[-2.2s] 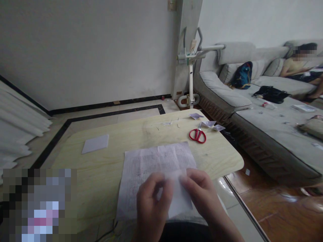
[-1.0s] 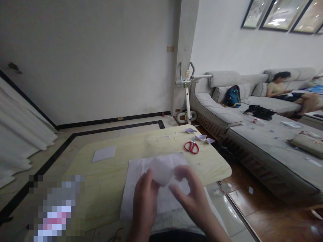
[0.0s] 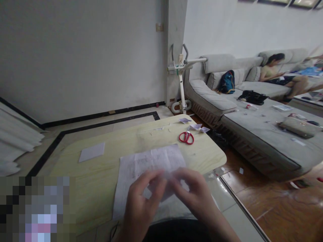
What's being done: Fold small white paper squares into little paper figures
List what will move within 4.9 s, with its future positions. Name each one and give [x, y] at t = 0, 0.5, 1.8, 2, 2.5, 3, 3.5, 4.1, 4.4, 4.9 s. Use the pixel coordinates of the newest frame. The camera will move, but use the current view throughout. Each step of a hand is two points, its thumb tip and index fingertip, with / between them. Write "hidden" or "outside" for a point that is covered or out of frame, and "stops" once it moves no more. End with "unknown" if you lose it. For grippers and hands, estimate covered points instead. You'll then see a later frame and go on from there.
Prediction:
small white paper square: [166, 186] [170, 200] [166, 182] [165, 188] [164, 189] [164, 189] [164, 189] [167, 196] [167, 189] [168, 188]
left hand: [162, 177]/[162, 173] [165, 180]/[166, 189] [156, 175]/[158, 180] [155, 175]/[158, 182] [155, 174]/[159, 181] [156, 174]/[158, 183] [155, 173]/[157, 183] [161, 177]/[163, 189] [161, 176]/[163, 181] [164, 177]/[164, 189]
right hand: [170, 179]/[170, 186] [168, 181]/[168, 188] [168, 178]/[171, 183] [165, 180]/[167, 187] [164, 180]/[166, 190] [164, 180]/[166, 189] [164, 179]/[165, 190] [164, 177]/[165, 182] [167, 171]/[169, 179] [166, 171]/[168, 179]

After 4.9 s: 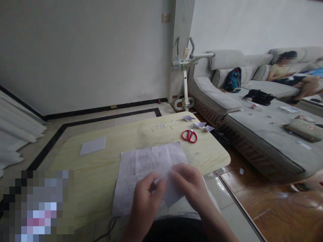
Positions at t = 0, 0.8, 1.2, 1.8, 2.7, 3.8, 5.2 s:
small white paper square: [171, 188] [171, 187] [171, 183] [172, 184] [173, 175] [171, 189] [162, 177]
left hand: [167, 176]/[166, 189] [162, 175]/[166, 175] [161, 174]/[164, 180] [161, 173]/[163, 180] [165, 174]/[165, 189] [167, 187]/[168, 192] [154, 178]/[160, 174]
right hand: [169, 171]/[170, 179] [172, 170]/[172, 176] [175, 169]/[174, 176] [178, 169]/[176, 174] [178, 164]/[176, 169] [167, 175]/[164, 175] [170, 174]/[171, 178]

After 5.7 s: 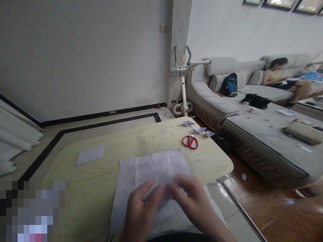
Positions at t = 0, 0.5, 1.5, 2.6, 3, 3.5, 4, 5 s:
small white paper square: [160, 192] [161, 191] [162, 190] [167, 190] [171, 192] [172, 191] [168, 193] [169, 197]
left hand: [160, 184]/[160, 185] [157, 184]/[156, 198] [162, 184]/[161, 196] [161, 187]/[160, 196] [155, 181]/[163, 189] [167, 190]/[168, 192] [166, 189]/[168, 196] [167, 191]/[171, 197]
right hand: [168, 183]/[170, 196] [168, 184]/[171, 199] [167, 186]/[171, 194] [168, 186]/[172, 193] [177, 185]/[174, 188] [177, 189]/[170, 179] [171, 188]/[169, 188] [172, 189]/[174, 197]

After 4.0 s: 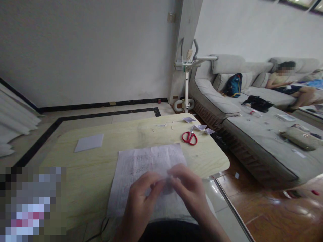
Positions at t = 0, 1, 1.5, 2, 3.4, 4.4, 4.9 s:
right hand: [169, 179]/[168, 179] [171, 180]/[172, 188] [172, 178]/[170, 186] [168, 187]/[173, 163] [170, 181]/[171, 188] [170, 181]/[170, 187] [171, 181]/[172, 186]

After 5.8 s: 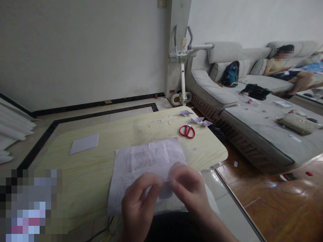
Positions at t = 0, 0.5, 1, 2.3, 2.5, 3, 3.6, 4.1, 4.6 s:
small white paper square: [165, 188] [168, 190] [167, 190] [167, 185] [168, 184] [168, 183] [168, 181] [169, 182] [170, 183]
left hand: [159, 183]/[162, 186] [162, 185]/[165, 189] [158, 196]/[164, 193] [159, 188]/[167, 187] [161, 188]/[168, 187] [160, 187]/[168, 185] [160, 189]/[169, 187] [159, 190]/[169, 187] [161, 191]/[172, 187]
right hand: [170, 182]/[171, 185] [176, 180]/[175, 185] [175, 185]/[172, 187] [172, 185]/[174, 185] [172, 184]/[173, 184] [171, 184]/[173, 183] [171, 188]/[174, 183] [172, 189]/[174, 186] [173, 192]/[175, 186]

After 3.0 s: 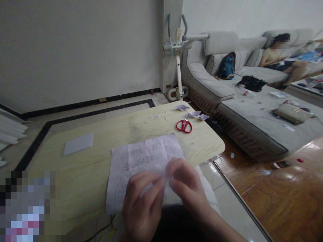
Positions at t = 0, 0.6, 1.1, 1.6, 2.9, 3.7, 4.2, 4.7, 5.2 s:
small white paper square: [165, 179] [165, 177] [165, 178] [167, 180] [164, 187] [165, 190] [166, 195] [172, 229] [169, 223]
left hand: [157, 184]/[165, 182] [157, 186]/[166, 183] [157, 187]/[165, 183] [158, 187]/[168, 184] [161, 189]/[166, 184] [164, 186]/[167, 186] [161, 186]/[167, 184] [171, 212]/[176, 214] [166, 204]/[172, 210]
right hand: [168, 181]/[170, 179] [167, 185]/[170, 179] [168, 186]/[171, 182] [169, 189]/[172, 183] [169, 184]/[169, 187] [169, 185]/[171, 190] [167, 187]/[171, 192] [178, 218]/[181, 221] [173, 207]/[179, 216]

